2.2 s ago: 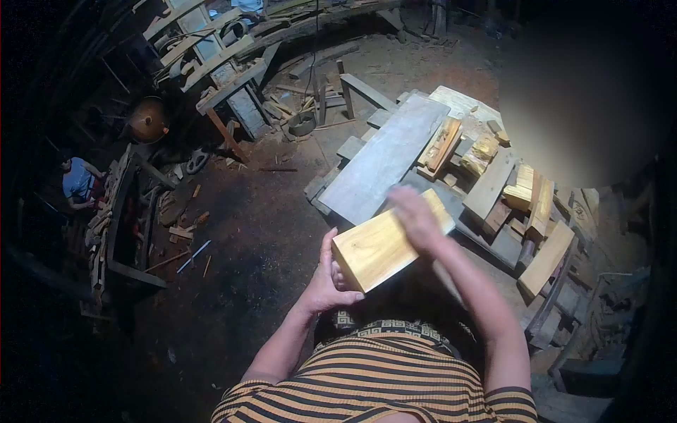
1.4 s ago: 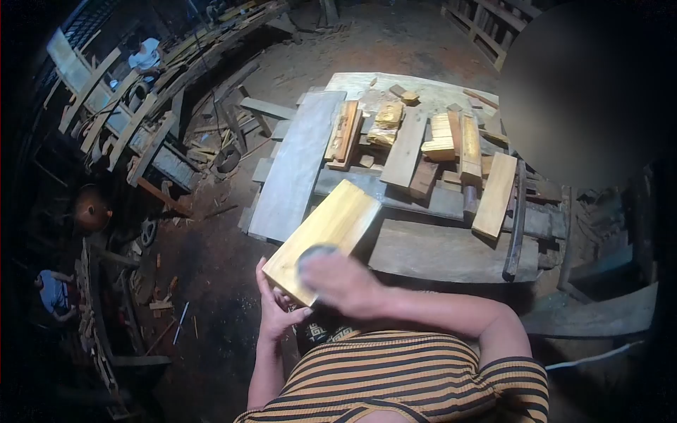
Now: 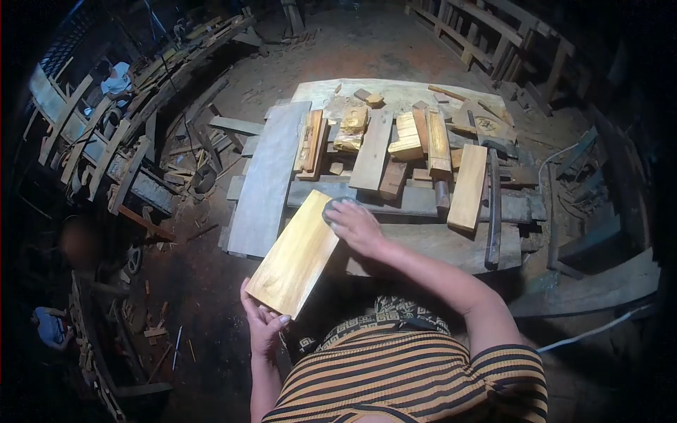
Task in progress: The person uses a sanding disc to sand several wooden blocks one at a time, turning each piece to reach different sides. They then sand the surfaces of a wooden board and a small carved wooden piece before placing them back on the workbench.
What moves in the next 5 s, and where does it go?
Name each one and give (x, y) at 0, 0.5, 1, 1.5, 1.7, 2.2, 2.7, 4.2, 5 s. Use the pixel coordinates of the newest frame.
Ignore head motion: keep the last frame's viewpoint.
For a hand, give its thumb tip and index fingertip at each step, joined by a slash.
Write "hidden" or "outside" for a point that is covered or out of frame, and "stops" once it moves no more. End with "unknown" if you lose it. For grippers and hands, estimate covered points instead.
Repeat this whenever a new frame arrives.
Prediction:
round gray sanding disc: (340, 211) (318, 198) (369, 224) (352, 224) (280, 301) (307, 215) (333, 189) (350, 213) (312, 276)
large yellow wooden block: (296, 254) (295, 263) (304, 256) (307, 246) (302, 240) (298, 255) (301, 250) (311, 275) (315, 270)
left hand: (288, 318)/(249, 278) (283, 316)/(251, 282) (281, 294)/(280, 281) (299, 295)/(274, 268) (292, 296)/(268, 270) (298, 304)/(270, 275) (299, 304)/(275, 278) (286, 330)/(250, 285) (286, 317)/(250, 284)
right hand: (334, 227)/(330, 216) (309, 209)/(305, 198) (377, 244)/(370, 228) (361, 243)/(352, 223) (295, 323)/(270, 309) (308, 235)/(297, 220) (335, 195)/(326, 185) (346, 229)/(343, 210) (311, 294)/(306, 284)

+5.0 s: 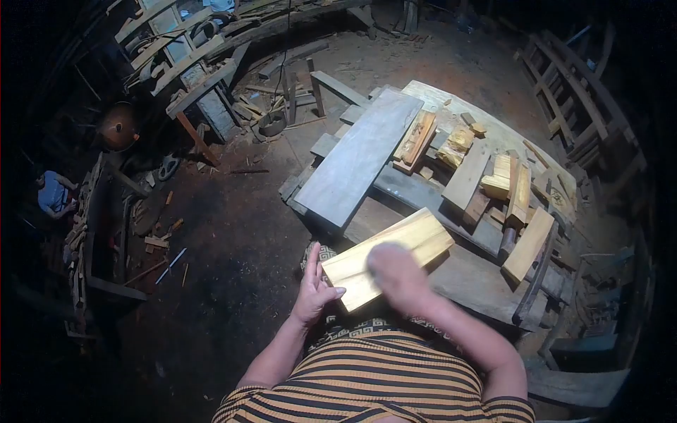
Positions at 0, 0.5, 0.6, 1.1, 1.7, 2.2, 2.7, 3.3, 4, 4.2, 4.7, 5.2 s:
round gray sanding disc: (386, 261) (464, 256) (467, 263) (467, 265) (466, 266) (466, 267) (468, 266) (459, 254) (404, 247) (402, 242) (421, 224) (430, 232)
large yellow wooden block: (387, 257) (389, 260) (390, 260) (351, 167) (377, 120) stops
small carved wooden piece: (415, 137) (415, 137) (415, 137) (415, 137) (415, 137) (415, 137) (417, 136) (402, 212) (400, 240) (401, 242) (394, 251) (398, 245)
left hand: (343, 291)/(315, 243) (349, 279)/(356, 268) (348, 278)/(356, 267) (313, 181)/(317, 174) (358, 120)/(357, 123) (381, 135)/(363, 119) (418, 161)/(399, 149) (388, 243)/(374, 222) (388, 274)/(377, 249) stops
right hand: (377, 278)/(375, 266) (464, 267)/(465, 249) (458, 276)/(460, 258) (453, 278)/(458, 259) (452, 280)/(458, 259) (451, 279)/(459, 259) (451, 280)/(460, 259) (452, 266)/(454, 246) (395, 264)/(395, 245) (395, 256)/(393, 243) (412, 230)/(412, 220) (420, 244)/(420, 230)

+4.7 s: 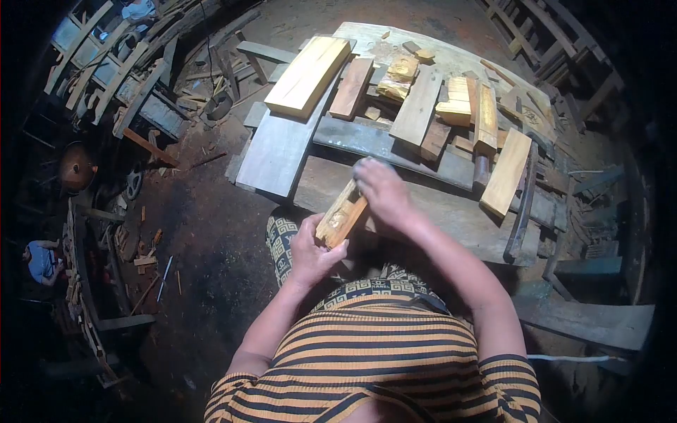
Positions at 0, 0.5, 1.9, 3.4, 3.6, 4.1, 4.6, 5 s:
round gray sanding disc: (369, 173) (383, 180) (381, 155) (389, 194) stops
small carved wooden piece: (345, 210) (348, 203) (343, 197) (251, 138) (264, 140) (275, 140) stops
reddish-brown wooden block: (351, 88) (351, 88) (351, 88) (351, 88) (351, 88) (351, 88) (354, 79) (338, 132)
left hand: (345, 242)/(324, 217) (343, 241)/(324, 217) (315, 228)/(332, 230) (252, 178)/(244, 164) (280, 158)/(252, 155) (340, 130)/(314, 116) (359, 105)/(336, 102) (316, 141)/(337, 146)
right hand: (359, 182)/(358, 171) (374, 195)/(370, 180) (382, 167)/(377, 152) (385, 212)/(378, 193) stops

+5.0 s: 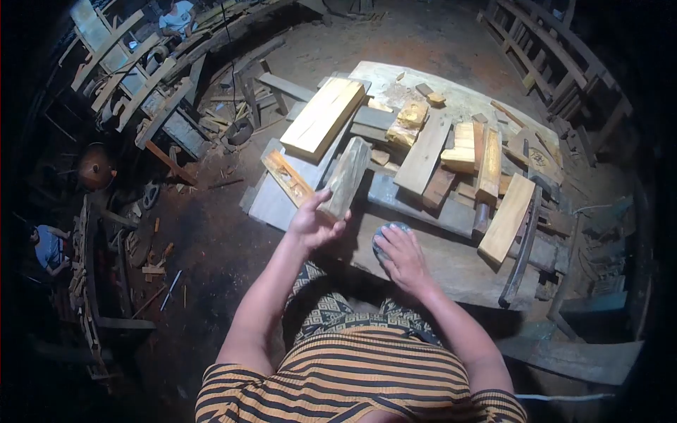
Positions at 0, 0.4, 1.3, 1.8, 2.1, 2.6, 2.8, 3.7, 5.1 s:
round gray sanding disc: (392, 241) (327, 276) (365, 208) (370, 205) (355, 237) (396, 228) (330, 290) (333, 283) (402, 244)
reddish-brown wooden block: (345, 179) (336, 232) (332, 247) (337, 247) (345, 245) (348, 250) (354, 246) (358, 244) (321, 231)
left hand: (323, 186)/(343, 192) (306, 247)/(334, 249) (332, 267)/(338, 252) (343, 279)/(336, 248) (338, 279)/(334, 246) (343, 289)/(323, 252) (342, 286)/(324, 255) (346, 286)/(326, 253) (290, 246)/(296, 241)
right hand: (383, 259)/(379, 240) (326, 299)/(311, 283) (356, 223)/(354, 206) (360, 218)/(356, 203) (351, 256)/(341, 243) (383, 239)/(383, 225) (325, 311)/(315, 297) (331, 299)/(320, 280) (395, 259)/(392, 242)

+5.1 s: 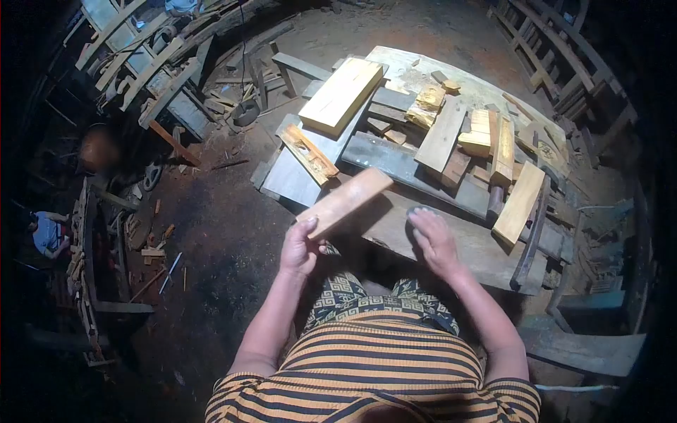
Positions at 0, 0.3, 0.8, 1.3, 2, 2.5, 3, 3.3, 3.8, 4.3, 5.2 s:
round gray sanding disc: (423, 220) (420, 226) (420, 227) (420, 227) (422, 226) (420, 230) (415, 236) (427, 216) (353, 239) (328, 257) (445, 207)
reddish-brown wooden block: (344, 203) (301, 157) (299, 143) (301, 144) (311, 137) stops
pale flat wooden board: (441, 135) (441, 135) (441, 135) (441, 135) (441, 135) (444, 135) (439, 124) (363, 215) (379, 230) (384, 230) (378, 231)
left hand: (312, 217)/(316, 214) (265, 175)/(277, 175) (311, 149)/(309, 153) (308, 157)/(302, 163) (314, 139)/(300, 134) (441, 153)/(431, 159) (404, 145)/(406, 140) (309, 239)/(306, 235) (297, 236)/(329, 226) (296, 242)/(331, 229) (306, 239)/(327, 227)
right hand: (416, 235)/(413, 217) (411, 245)/(409, 224) (411, 245)/(408, 225) (412, 246)/(409, 225) (412, 245)/(411, 225) (410, 247)/(407, 226) (412, 245)/(409, 227) (429, 235)/(428, 213) (350, 263)/(341, 247) (330, 280)/(315, 264) (437, 218)/(436, 206)

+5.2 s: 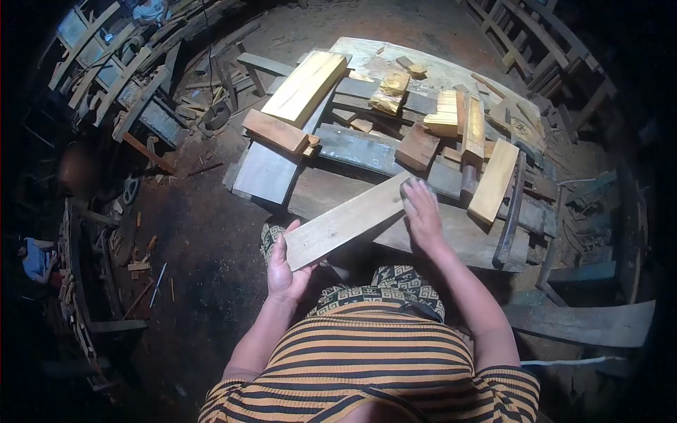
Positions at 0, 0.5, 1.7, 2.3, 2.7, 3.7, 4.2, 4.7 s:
round gray sanding disc: (415, 190) (397, 184) (383, 202) (314, 260) (406, 189) (377, 192) (394, 204) (389, 155)
pale flat wooden board: (349, 221) (342, 225) (346, 233) (353, 220) (338, 227) (343, 230) (343, 227) (338, 189)
left hand: (276, 235)/(296, 221) (280, 236)/(301, 223) (308, 264)/(316, 249) (292, 249)/(305, 240) (286, 252)/(300, 244) (280, 241)/(302, 230) (276, 238)/(299, 227) (304, 256)/(316, 229)
right hand: (407, 203)/(406, 190) (386, 199)/(382, 184) (377, 228)/(368, 204) (324, 281)/(304, 266) (398, 204)/(396, 186) (368, 204)/(365, 190) (387, 219)/(384, 204) (391, 166)/(388, 148)

